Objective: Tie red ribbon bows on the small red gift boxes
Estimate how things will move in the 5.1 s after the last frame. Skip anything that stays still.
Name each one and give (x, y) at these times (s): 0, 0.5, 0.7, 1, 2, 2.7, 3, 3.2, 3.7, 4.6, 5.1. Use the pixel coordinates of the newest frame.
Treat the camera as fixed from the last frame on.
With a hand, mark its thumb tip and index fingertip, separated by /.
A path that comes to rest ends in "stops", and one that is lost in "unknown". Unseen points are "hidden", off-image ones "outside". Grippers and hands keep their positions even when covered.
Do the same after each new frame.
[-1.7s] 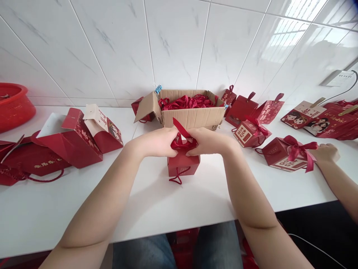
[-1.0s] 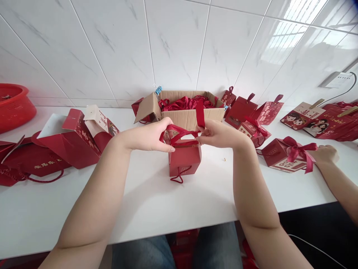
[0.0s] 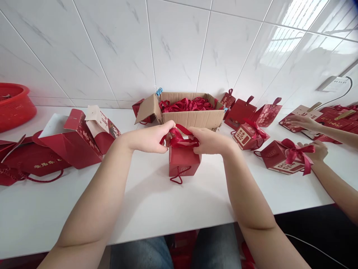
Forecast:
red satin ribbon: (182, 138) (182, 140) (183, 135) (181, 136) (181, 145) (181, 144) (181, 145) (181, 145) (182, 146) (181, 148) (186, 151)
left hand: (167, 152)/(173, 140) (175, 151)/(176, 140) (178, 149)/(172, 138) (178, 138)/(172, 144) (164, 145)/(156, 141) (182, 164)/(173, 143) (180, 165)/(170, 148) (185, 153)/(172, 148) (178, 147)/(170, 149) (172, 143)/(168, 144) (177, 149)/(173, 149)
right hand: (198, 150)/(190, 143) (187, 151)/(187, 144) (189, 140)/(191, 137) (190, 127)/(193, 136) (197, 139)/(199, 137) (184, 148)/(187, 148) (189, 148)/(189, 149) (190, 147)/(190, 147) (191, 149)/(192, 148) (188, 143)/(194, 145) (186, 152)/(197, 152)

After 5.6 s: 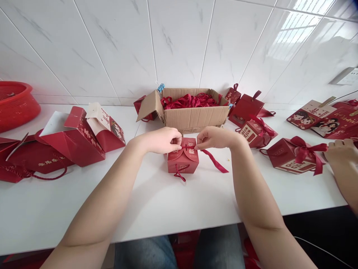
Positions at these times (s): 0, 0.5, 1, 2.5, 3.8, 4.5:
red satin ribbon: (195, 149) (194, 149) (188, 142) (193, 144) (188, 148) (188, 149)
left hand: (180, 148)/(176, 149) (180, 150)/(176, 150) (180, 150)/(176, 147) (188, 152)/(180, 156) (191, 134)/(185, 136) (192, 135)/(189, 138)
right hand: (195, 148)/(205, 150) (196, 154)/(207, 154) (194, 146)/(192, 144) (190, 139)/(190, 134) (188, 141)/(187, 137) (187, 142)/(186, 138)

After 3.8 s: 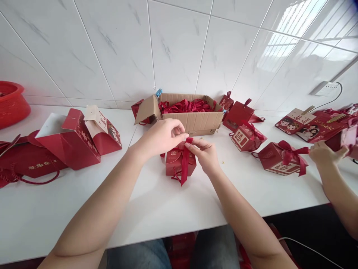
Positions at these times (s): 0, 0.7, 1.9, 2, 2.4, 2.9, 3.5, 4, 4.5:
left hand: (189, 137)/(183, 139) (190, 139)/(187, 141) (176, 153)/(173, 154) (176, 153)/(173, 154) (179, 149)/(178, 151) (180, 152)/(171, 153) (187, 140)/(191, 142) (186, 139)/(176, 140) (181, 146)/(179, 146)
right hand: (186, 144)/(184, 141) (185, 145)/(184, 141) (186, 152)/(186, 154) (185, 152)/(186, 155) (185, 147)/(183, 147) (185, 143)/(182, 141) (183, 151)/(179, 154) (183, 145)/(183, 148) (184, 146)/(189, 142)

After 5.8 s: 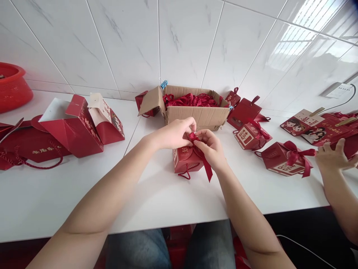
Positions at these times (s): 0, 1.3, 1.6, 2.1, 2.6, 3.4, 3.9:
red satin ribbon: (195, 144) (196, 142) (196, 145) (196, 147) (189, 151) (185, 150) (183, 149)
left hand: (192, 144)/(193, 134) (188, 143)/(187, 143) (187, 142)/(187, 143) (187, 143)/(186, 144) (186, 145)/(185, 145) (181, 145)/(180, 146) (176, 146)/(176, 147)
right hand: (194, 141)/(195, 137) (198, 140)/(201, 137) (204, 134)/(203, 133) (199, 146)/(203, 150) (196, 146)/(197, 144) (196, 146)/(190, 143) (202, 147)/(188, 147)

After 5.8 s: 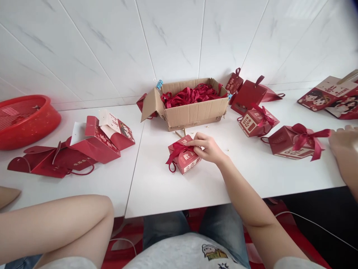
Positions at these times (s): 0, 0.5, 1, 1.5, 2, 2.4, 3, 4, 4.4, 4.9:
red satin ribbon: (178, 150) (179, 148) (178, 150) (178, 150) (176, 151) (178, 147) (176, 147) (189, 136) (191, 138) (188, 138)
right hand: (196, 146)/(185, 147) (196, 145)/(185, 146) (196, 143)/(185, 142) (196, 143)/(183, 149) (195, 147)/(180, 154) (197, 144)/(182, 146) (198, 152)/(179, 153) (197, 136)/(194, 141) (197, 142)/(197, 137) (202, 150)/(203, 146)

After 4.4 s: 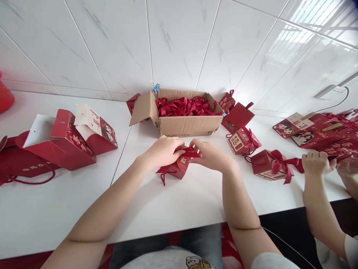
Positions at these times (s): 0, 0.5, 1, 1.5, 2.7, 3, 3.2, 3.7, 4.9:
red satin ribbon: (186, 153) (183, 153) (181, 152) (178, 153) (173, 152) (170, 153) (171, 151) (173, 153) (187, 152)
left hand: (185, 150)/(182, 155) (182, 147)/(178, 152) (181, 148)/(179, 154) (174, 148)/(175, 147) (169, 147)/(170, 150) (170, 146)/(170, 149) (171, 144)/(170, 149) (171, 144)/(172, 147) (184, 154)/(179, 157)
right hand: (191, 158)/(191, 153) (195, 167)/(198, 164) (190, 173)/(194, 171) (189, 149)/(180, 145) (189, 158)/(174, 154) (187, 158)/(174, 156) (187, 160)/(175, 162) (187, 159)/(176, 161) (193, 151)/(189, 141)

